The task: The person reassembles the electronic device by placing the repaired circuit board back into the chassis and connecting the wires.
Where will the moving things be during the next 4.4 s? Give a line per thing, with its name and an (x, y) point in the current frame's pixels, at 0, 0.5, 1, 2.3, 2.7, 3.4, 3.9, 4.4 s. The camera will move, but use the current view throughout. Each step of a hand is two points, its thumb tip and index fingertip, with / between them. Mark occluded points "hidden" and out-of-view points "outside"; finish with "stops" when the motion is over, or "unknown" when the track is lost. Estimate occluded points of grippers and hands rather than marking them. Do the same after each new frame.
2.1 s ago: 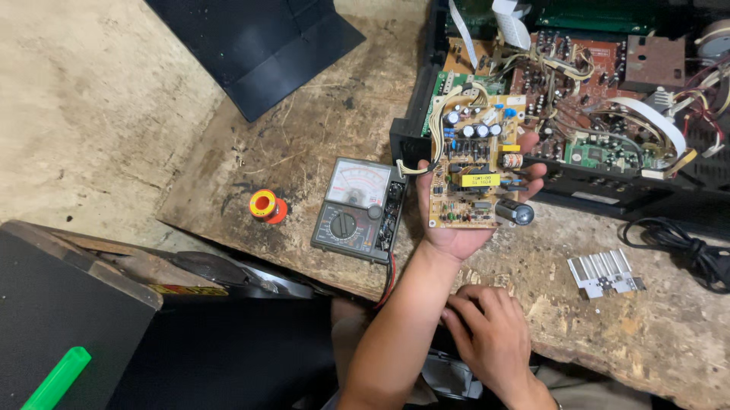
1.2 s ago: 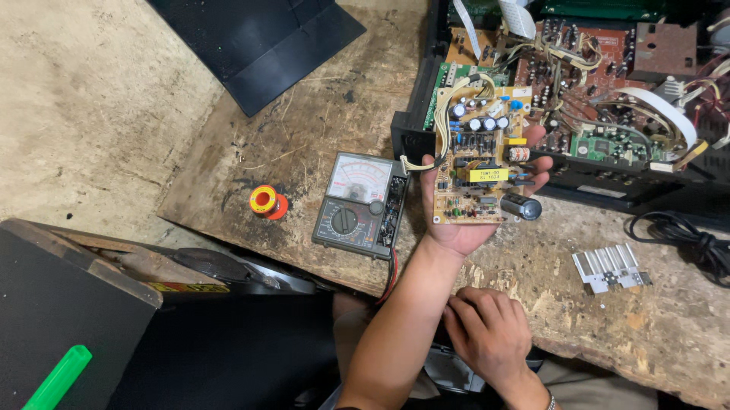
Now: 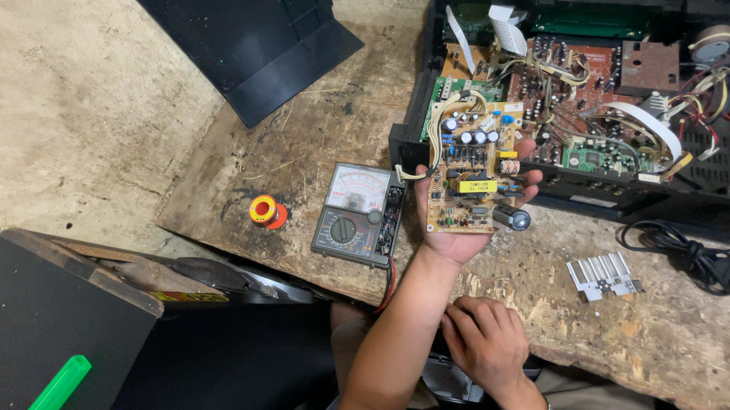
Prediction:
power supply circuit board: (472, 169) (469, 171) (472, 172) (508, 229) (491, 236) stops
red multimeter probe: hidden hidden hidden hidden hidden outside (518, 394) (435, 294)
black multimeter probe: hidden hidden hidden (541, 367) (505, 358) hidden hidden (561, 279)
left hand: (419, 172)/(508, 135) (419, 174)/(507, 134) (416, 173)/(508, 135) (545, 250)/(475, 194) (402, 337)/(413, 327) (331, 321)/(334, 297) (545, 395)/(544, 368) (454, 264)/(459, 243)
right hand: (443, 314)/(449, 308) (445, 316)/(450, 308) (444, 316)/(450, 311) (527, 374)/(539, 367) (491, 396)/(488, 394) (541, 409)/outside outside (553, 282)/(547, 270)

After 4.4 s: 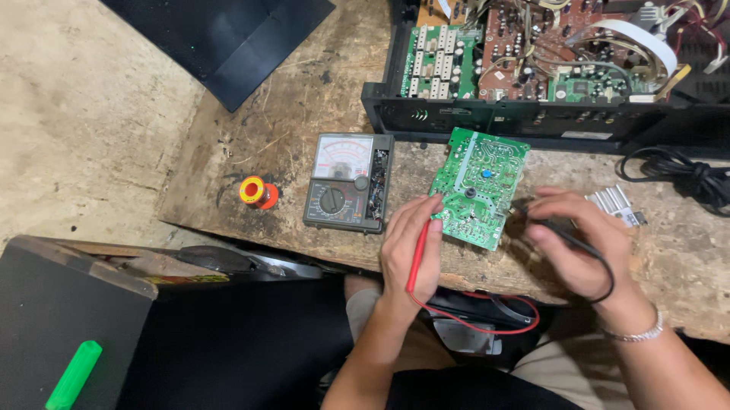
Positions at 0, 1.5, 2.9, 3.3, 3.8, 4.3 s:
black multimeter probe: (547, 224) (540, 247) hidden hidden hidden hidden
left hand: (435, 222)/(438, 201) (457, 234)/(462, 230) (478, 240)/(456, 205) (458, 233)/(451, 204) (466, 224)/(442, 203) (449, 178)/(445, 179)
right hand: (539, 229)/(534, 217) (506, 246)/(504, 238) (670, 247)/(665, 233) (560, 265)/(554, 260) (570, 261)/(563, 257) (567, 264)/(562, 258)

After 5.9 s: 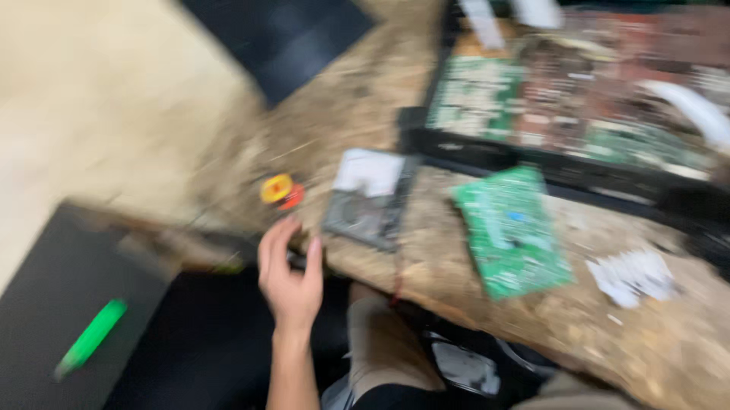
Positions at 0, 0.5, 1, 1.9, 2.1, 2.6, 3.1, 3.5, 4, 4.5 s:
orange and yellow solder spool: (282, 191) (249, 195) (509, 371) (434, 284) (438, 284) (442, 284) (439, 284) (443, 283) (447, 282) (450, 280)
orange-handled soldering iron: hidden hidden (591, 346) (573, 372) (572, 368) stops
left hand: (312, 241)/(296, 225) (272, 191)/(244, 185) (530, 396)/(510, 343) (456, 283)/(425, 264) (459, 284)/(428, 265) (458, 283)/(432, 263) (461, 282)/(431, 263) (458, 282)/(435, 263) (459, 279)/(437, 262) (465, 279)/(440, 258)

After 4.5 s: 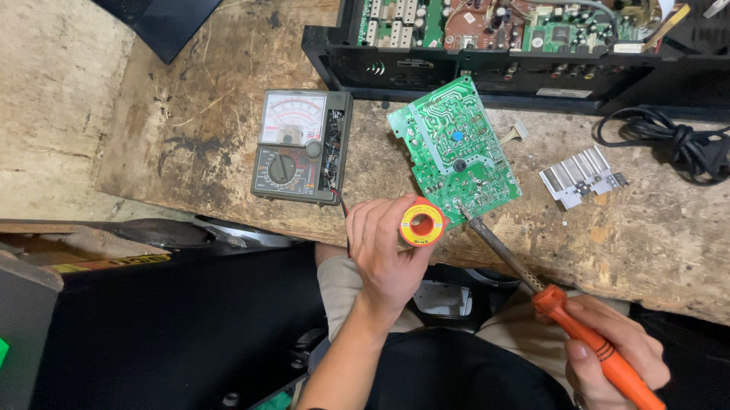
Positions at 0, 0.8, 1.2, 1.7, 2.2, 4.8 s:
orange and yellow solder spool: (422, 223) (416, 223) (421, 219) (422, 216) (454, 204) (380, 179)
orange-handled soldering iron: (550, 301) (552, 302) (554, 299) (561, 297) (569, 292) (603, 282)
left hand: (439, 221)/(409, 201) (436, 220)/(406, 199) (436, 216)/(409, 197) (440, 216)/(412, 193) (466, 202)/(447, 176) (462, 230)/(438, 197)
right hand: (573, 341)/(579, 308) (581, 344)/(582, 307) (580, 338)/(583, 304) (590, 335)/(594, 302) (604, 332)/(604, 296) (641, 353)/(634, 290)

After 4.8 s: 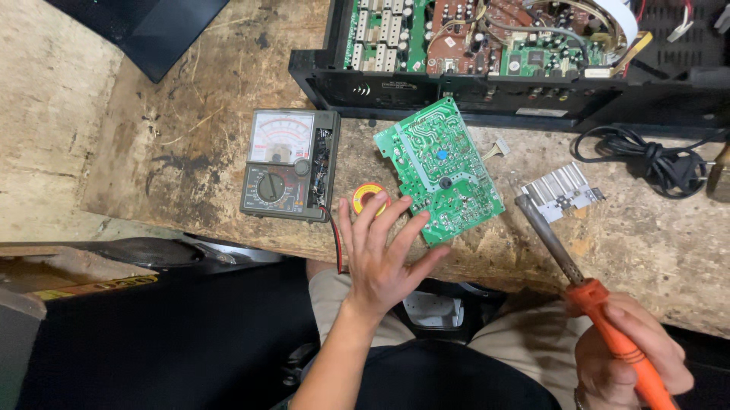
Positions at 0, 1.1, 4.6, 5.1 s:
power supply circuit board: (439, 171) (439, 171) (439, 171) (450, 147)
finned aluminium heatsink: (561, 191) (561, 191) (561, 191) (551, 204)
left hand: (450, 247)/(426, 215) (438, 240)/(417, 217) (430, 235)/(413, 211) (495, 166)/(411, 110)
right hand: (623, 366)/(615, 303) (617, 338)/(607, 304) outside (564, 215)/(555, 184)

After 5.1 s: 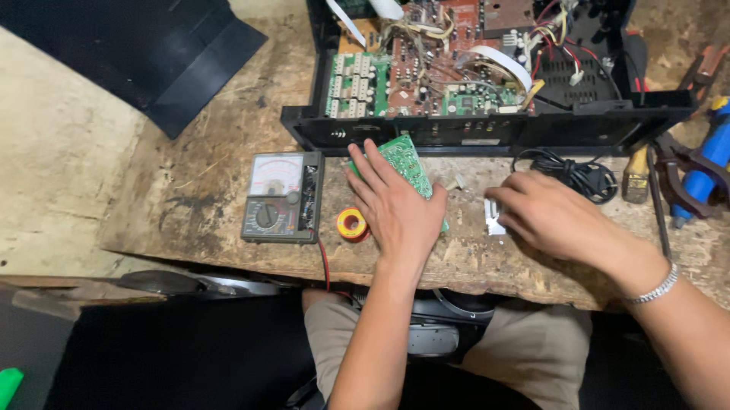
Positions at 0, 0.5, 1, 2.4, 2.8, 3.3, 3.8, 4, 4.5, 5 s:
power supply circuit board: (405, 173) (386, 111) (422, 58) (409, 88) (408, 88) (410, 87) (411, 84) (413, 85) (409, 89) (405, 90)
finned aluminium heatsink: (496, 215) (641, 67) (445, 66) (406, 96) (407, 101) (405, 99) (404, 109) (402, 110) (405, 95) (395, 96)
left hand: (436, 182)/(366, 144) (308, 73)/(367, 24) (352, 25)/outside (356, 50)/(422, 19) (354, 50)/(421, 18) (354, 49)/(416, 14) (361, 46)/(411, 12) (361, 53)/(408, 23) (355, 45)/(428, 22) (347, 45)/(421, 16)
right hand: (498, 219)/(488, 195) (668, 79)/outside (439, 70)/outside (404, 87)/(389, 53) (410, 90)/(389, 58) (402, 86)/(387, 52) (410, 95)/(375, 57) (412, 97)/(374, 60) (416, 83)/(393, 46) (427, 82)/(402, 51)

